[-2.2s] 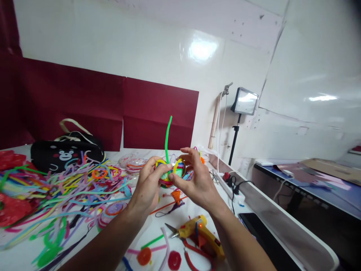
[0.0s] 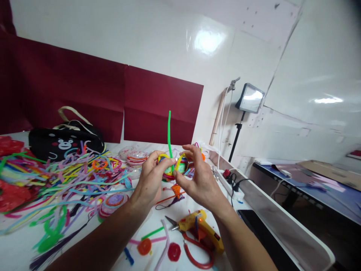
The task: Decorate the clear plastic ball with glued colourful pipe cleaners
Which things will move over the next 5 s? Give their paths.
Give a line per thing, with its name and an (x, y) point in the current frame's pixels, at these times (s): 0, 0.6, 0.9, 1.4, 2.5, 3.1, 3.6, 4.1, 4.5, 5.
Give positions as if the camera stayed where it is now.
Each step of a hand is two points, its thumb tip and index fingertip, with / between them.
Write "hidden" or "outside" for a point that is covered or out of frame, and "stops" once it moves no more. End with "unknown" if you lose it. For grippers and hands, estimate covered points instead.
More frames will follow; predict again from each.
clear plastic ball decorated with pipe cleaners: (172, 165) (176, 163) (178, 161) (179, 160) (179, 155) (176, 155) (171, 154) (169, 156) (166, 156) (164, 152)
left hand: (177, 159)/(170, 160) (179, 159)/(174, 158) (182, 163)/(176, 158) (182, 163)/(176, 156) (180, 157)/(171, 143) (177, 156)/(167, 144) (174, 154)/(165, 143) (173, 154)/(164, 143) (171, 153)/(164, 141) (170, 152)/(158, 139)
right hand: (176, 172)/(181, 149) (179, 170)/(186, 147) (180, 168)/(187, 146) (180, 168)/(188, 145) (181, 163)/(191, 141) (177, 165)/(189, 142) (175, 166)/(186, 144) (170, 171)/(182, 147) (176, 171)/(185, 149) (203, 226)/(196, 227)

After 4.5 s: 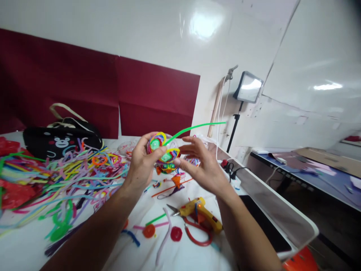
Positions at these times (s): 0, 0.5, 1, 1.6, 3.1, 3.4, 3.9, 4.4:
clear plastic ball decorated with pipe cleaners: (163, 149) (160, 146) (157, 181) (151, 184) (125, 166) (127, 167) (143, 175) (146, 178)
yellow hot glue gun: (196, 209) (195, 210) (199, 206) (207, 186) (205, 168) (193, 170) (190, 176) (199, 182)
left hand: (168, 146)/(160, 135) (166, 146)/(154, 133) (162, 185)/(155, 167) (155, 187)/(150, 168) (122, 163)/(119, 154) (125, 164)/(123, 156) (144, 175)/(140, 164) (150, 182)/(144, 168)
right hand: (173, 163)/(181, 142) (201, 213)/(195, 214) (211, 214)/(206, 201) (213, 199)/(212, 189) (201, 183)/(207, 179) (189, 183)/(194, 180) (187, 187)/(194, 181) (199, 197)/(203, 181)

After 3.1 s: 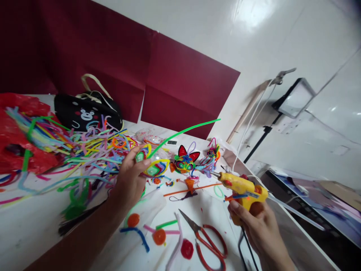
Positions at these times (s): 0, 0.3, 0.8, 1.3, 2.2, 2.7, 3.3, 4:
clear plastic ball decorated with pipe cleaners: (151, 160) (154, 163) (170, 176) (170, 179) (172, 183) stops
yellow hot glue gun: (244, 189) (231, 188) (221, 192) (234, 204) (223, 208) (221, 210) stops
left hand: (150, 158)/(146, 145) (154, 160)/(150, 148) (171, 178)/(166, 162) (174, 185)/(169, 167) (178, 190)/(175, 169) stops
right hand: (232, 203)/(237, 198) (221, 201)/(222, 195) (215, 203)/(221, 197) (227, 219)/(235, 202) (224, 223)/(225, 206) (220, 222)/(223, 208) stops

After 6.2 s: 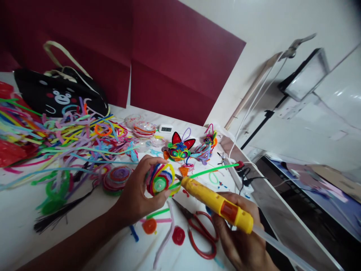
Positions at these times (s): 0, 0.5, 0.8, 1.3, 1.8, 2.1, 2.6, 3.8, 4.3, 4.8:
yellow hot glue gun: (215, 203) (218, 201) (217, 200) (217, 205) (214, 210) (214, 210) (217, 206) (218, 207) (215, 211) (217, 208)
right hand: (218, 214)/(219, 201) (219, 212)/(219, 200) (221, 213)/(218, 200) (218, 217)/(221, 203) (218, 219)/(219, 207) (219, 220)/(218, 210) (221, 218)/(222, 207) (222, 217)/(221, 208) (222, 224)/(222, 211) (220, 221)/(221, 209)

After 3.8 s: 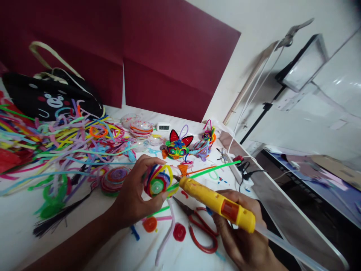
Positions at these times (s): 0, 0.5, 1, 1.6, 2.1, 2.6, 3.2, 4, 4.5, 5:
clear plastic ball decorated with pipe cleaners: (159, 181) (157, 177) (158, 179) (160, 183) (162, 186) (160, 180) (159, 178) (157, 175) (160, 180) (165, 189)
yellow hot glue gun: (216, 202) (213, 207) (215, 204) (217, 200) (217, 199) (216, 206) (210, 211) (212, 202) (207, 202) (229, 225)
left hand: (163, 188)/(164, 166) (162, 184)/(162, 163) (163, 187)/(163, 163) (164, 192)/(167, 168) (165, 196)/(168, 171) (164, 190)/(165, 166) (165, 187)/(165, 164) (163, 188)/(157, 159) (167, 191)/(162, 164) (171, 198)/(169, 171)
right hand: (220, 213)/(219, 203) (221, 219)/(219, 207) (218, 216)/(219, 204) (222, 212)/(222, 201) (219, 214)/(221, 202) (221, 220)/(220, 207) (218, 224)/(216, 212) (213, 220)/(219, 208) (212, 207)/(210, 196) (201, 184)/(199, 181)

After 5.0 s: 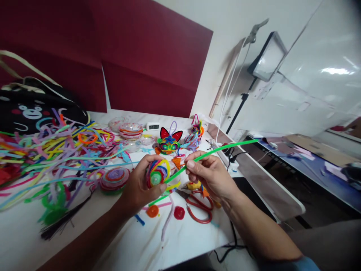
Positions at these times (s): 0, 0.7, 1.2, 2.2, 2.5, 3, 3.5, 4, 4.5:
clear plastic ball decorated with pipe cleaners: (160, 175) (163, 178) (163, 180) (175, 191) (191, 189) (208, 189) (211, 187) (213, 188) (214, 186)
left hand: (166, 183)/(162, 162) (168, 188)/(167, 166) (168, 190)/(169, 168) (174, 208)/(178, 175) (169, 167)/(166, 147) (173, 147)/(162, 137) (172, 145)/(166, 139) (169, 146)/(164, 138) (167, 147)/(164, 139)
right hand: (187, 164)/(186, 164) (173, 167)/(176, 160) (173, 171)/(178, 165) (185, 184)/(187, 177) (202, 181)/(202, 174) (219, 180)/(218, 177) (221, 180)/(218, 178) (223, 178)/(220, 180) (225, 181)/(221, 178)

